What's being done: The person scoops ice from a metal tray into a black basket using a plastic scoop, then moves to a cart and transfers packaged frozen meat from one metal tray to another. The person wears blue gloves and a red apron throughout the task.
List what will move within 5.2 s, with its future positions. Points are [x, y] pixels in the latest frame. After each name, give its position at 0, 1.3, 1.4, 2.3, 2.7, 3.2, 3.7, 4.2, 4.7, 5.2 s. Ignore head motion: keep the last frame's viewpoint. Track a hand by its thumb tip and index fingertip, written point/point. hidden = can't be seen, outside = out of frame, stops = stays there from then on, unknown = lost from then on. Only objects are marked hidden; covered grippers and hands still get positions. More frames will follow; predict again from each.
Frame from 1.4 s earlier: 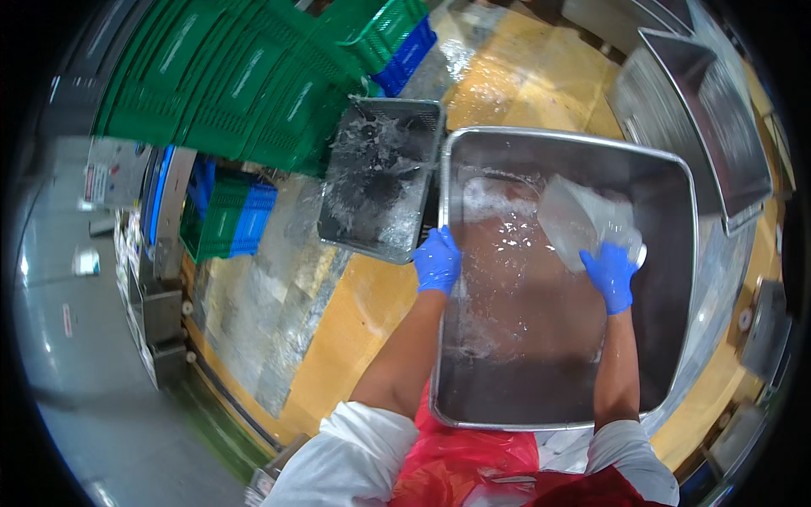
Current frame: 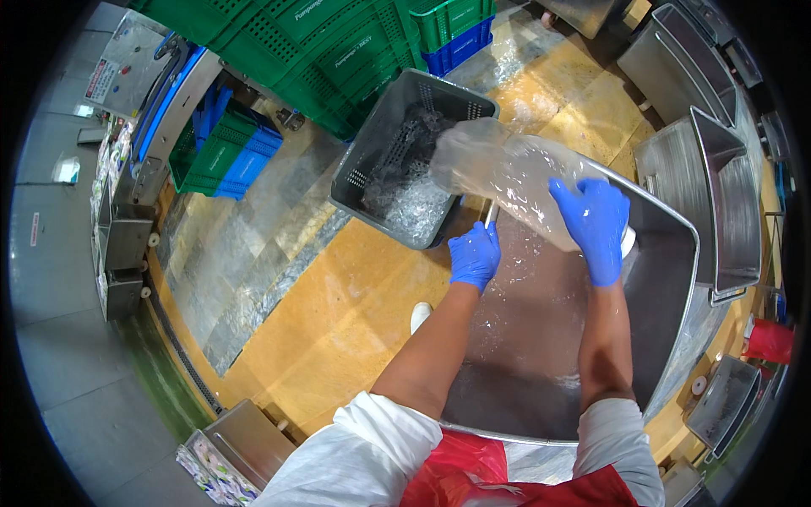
translucent plastic jug scoop: [555, 193] [509, 290] [517, 287] [561, 153] [577, 316] [491, 315] [536, 275] [537, 170] [601, 189] [534, 335]
large stainless steel tub: [564, 304] [568, 295] [574, 293] [568, 308] [571, 291] [568, 292] [559, 288] [552, 311] [564, 292] [569, 294]
left hand: [491, 225]/[481, 236] [475, 222]/[462, 229] [482, 219]/[469, 228] [495, 223]/[486, 233] [477, 218]/[466, 227] [473, 219]/[461, 227] [483, 229]/[478, 230] [491, 230]/[489, 231] [476, 228]/[472, 234] [472, 221]/[456, 230]
right hand: [559, 186]/[581, 196] [520, 314]/[517, 315] [530, 315]/[526, 314] [541, 154]/[579, 160] [571, 327]/[583, 328] [501, 324]/[504, 326] [558, 311]/[553, 304] [567, 163]/[588, 176] [599, 215]/[623, 213] [512, 342]/[518, 345]

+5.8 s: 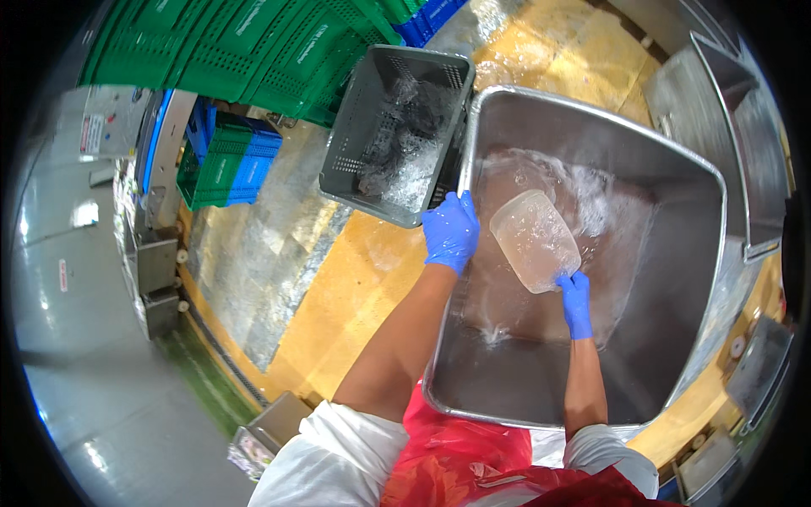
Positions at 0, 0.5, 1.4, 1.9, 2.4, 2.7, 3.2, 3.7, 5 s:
translucent plastic jug scoop: [536, 241] [503, 138] [587, 306] [536, 248] [526, 165] [514, 114] [609, 231] [547, 269] [522, 57]
large stainless steel tub: [573, 256] [564, 283] [582, 262] [585, 260] [565, 269] [561, 284] [588, 265] [573, 259] [566, 270]
left hand: [465, 195]/[456, 206] [478, 193]/[475, 204] [454, 192]/[444, 203] [464, 194]/[456, 205] [479, 191]/[477, 204] [480, 192]/[477, 207] [471, 189]/[465, 201] [447, 196]/[439, 207] [482, 192]/[477, 205]
right hand: [561, 277]/[556, 275] [523, 124]/[559, 129] [566, 305]/[572, 309] [550, 275]/[548, 276] [575, 183]/[587, 194] [495, 99]/[538, 103] [614, 257]/[628, 259] [543, 266]/[546, 272] [525, 66]/[583, 56]

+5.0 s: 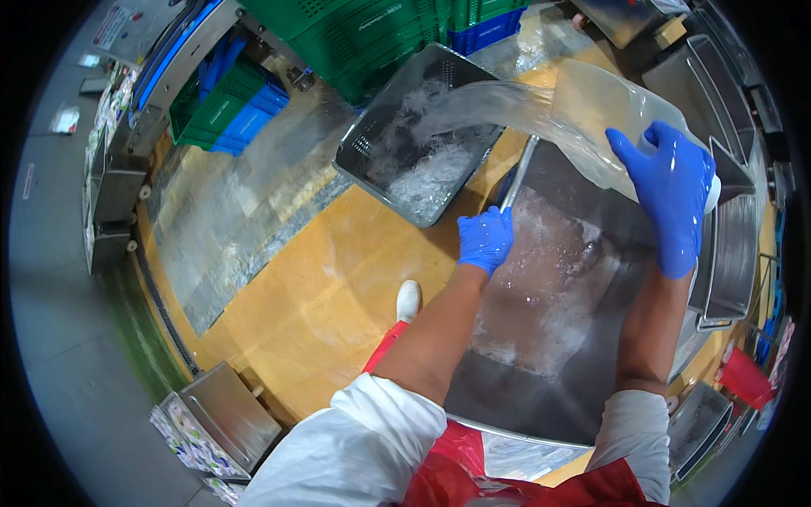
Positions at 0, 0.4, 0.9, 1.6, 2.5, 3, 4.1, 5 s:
translucent plastic jug scoop: [616, 129] [571, 328] [495, 279] [576, 176] [577, 321] [533, 271] [600, 140] [496, 312]
large stainless steel tub: [564, 298] [571, 294] [566, 291] [564, 303] [576, 294] [571, 281] [563, 301] [570, 288]
left hand: [508, 213]/[497, 223] [493, 206]/[480, 213] [491, 204]/[475, 211] [510, 211]/[499, 221] [492, 207]/[478, 214] [490, 204]/[475, 210] [516, 203]/[505, 214] [498, 195]/[481, 202]
right hand: [620, 139]/[655, 148] [563, 329]/[573, 332] [496, 294]/[494, 297] [620, 198]/[628, 210] [573, 327]/[580, 332] [528, 270]/[530, 276] [588, 125]/[618, 127] [499, 304]/[502, 311]

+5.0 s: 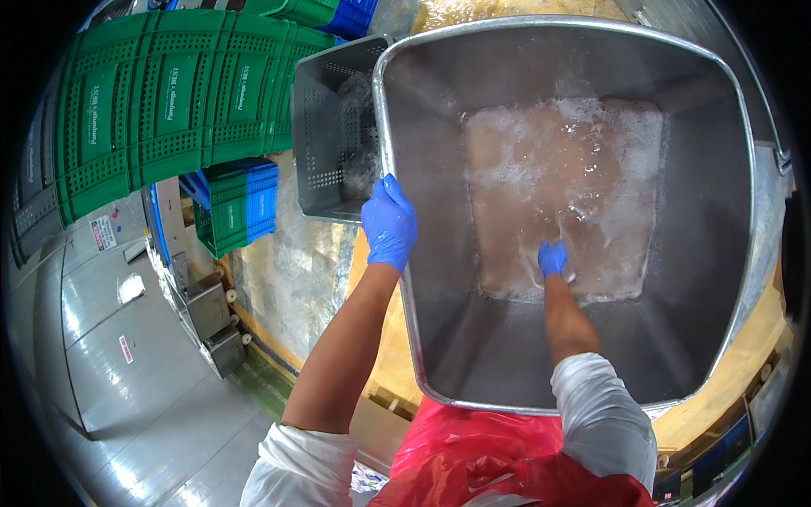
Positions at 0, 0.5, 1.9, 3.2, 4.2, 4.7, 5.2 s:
translucent plastic jug scoop: [547, 251] [513, 170] [629, 264] [392, 84] [585, 258] [516, 171] [441, 86]
large stainless steel tub: [564, 213] [536, 215] [569, 213] [516, 247] [574, 203] [514, 208] [511, 214]
left hand: [388, 177]/[391, 190] [400, 175]/[401, 189] [389, 170]/[391, 182] [411, 145]/[418, 158] [386, 159]/[387, 170] [411, 141]/[410, 154] [419, 132]/[426, 138]
right hand: [546, 241]/[554, 246] [551, 203]/[548, 199] [606, 262]/[620, 259] [396, 35]/[435, 14] [575, 253]/[588, 256] [546, 191]/[545, 192] [489, 78]/[508, 70]

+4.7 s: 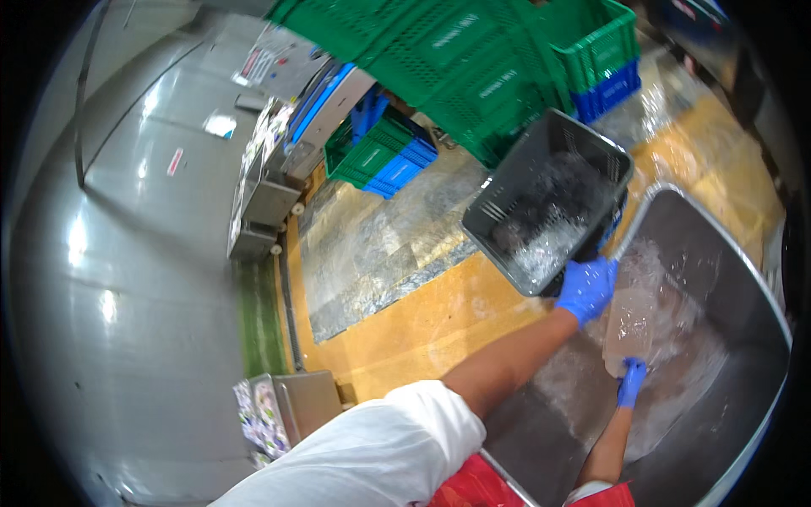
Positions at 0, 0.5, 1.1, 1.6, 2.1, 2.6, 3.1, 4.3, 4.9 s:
translucent plastic jug scoop: [630, 330] [676, 258] [693, 160] [611, 436] [629, 320] [691, 278] [681, 220] [617, 437] [567, 397]
large stainless steel tub: [640, 361] [638, 364] [643, 374] [665, 376] [668, 365] [655, 364] [632, 400] [643, 391] [616, 378]
left hand: [620, 265]/[609, 271] [631, 265]/[626, 269] [616, 272]/[610, 277] [602, 264]/[593, 268] [598, 262]/[586, 269] [623, 266]/[622, 263] [517, 406]/[515, 390] [482, 400]/[469, 403] [463, 399]/[450, 402]
right hand: [637, 359]/[635, 359] [707, 285]/[714, 287] [699, 207]/[723, 170] [613, 425]/[619, 434] [628, 329]/[627, 334] [708, 315]/[706, 315] [679, 204]/[708, 205] [612, 436]/[632, 438] [570, 401]/[579, 401]

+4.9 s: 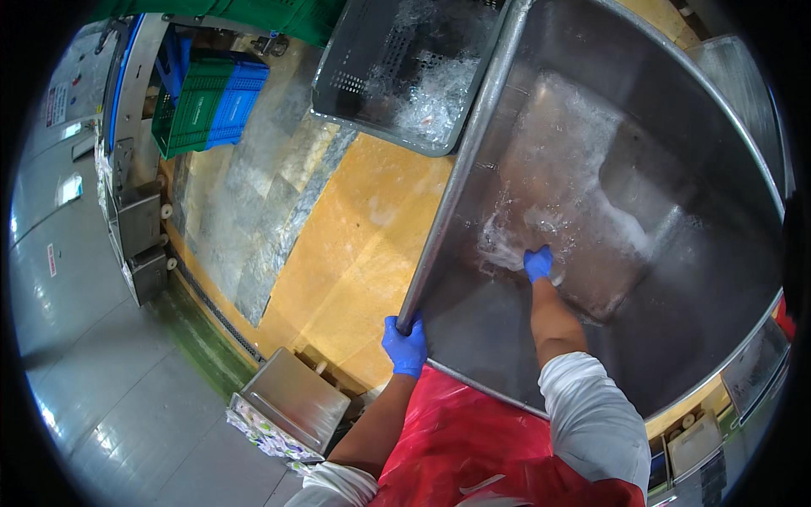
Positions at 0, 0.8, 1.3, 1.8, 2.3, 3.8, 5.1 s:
translucent plastic jug scoop: [525, 251] [535, 210] [587, 127] [644, 210] [543, 252] [571, 5] [536, 227]
large stainless steel tub: [589, 215] [593, 266] [590, 269] [602, 238] [603, 221] [569, 260] [584, 223]
left hand: [418, 314]/[405, 325] [431, 304]/[418, 311] [432, 304]/[418, 308] [420, 303]/[405, 313] [417, 303]/[401, 313] [431, 299]/[417, 299] [420, 308]/[406, 317]
right hand: [530, 254]/[540, 252] [607, 252]/[594, 241] [582, 37]/[667, 80] [643, 250]/[665, 241] [536, 245]/[550, 246] outside [567, 259]/[566, 242]

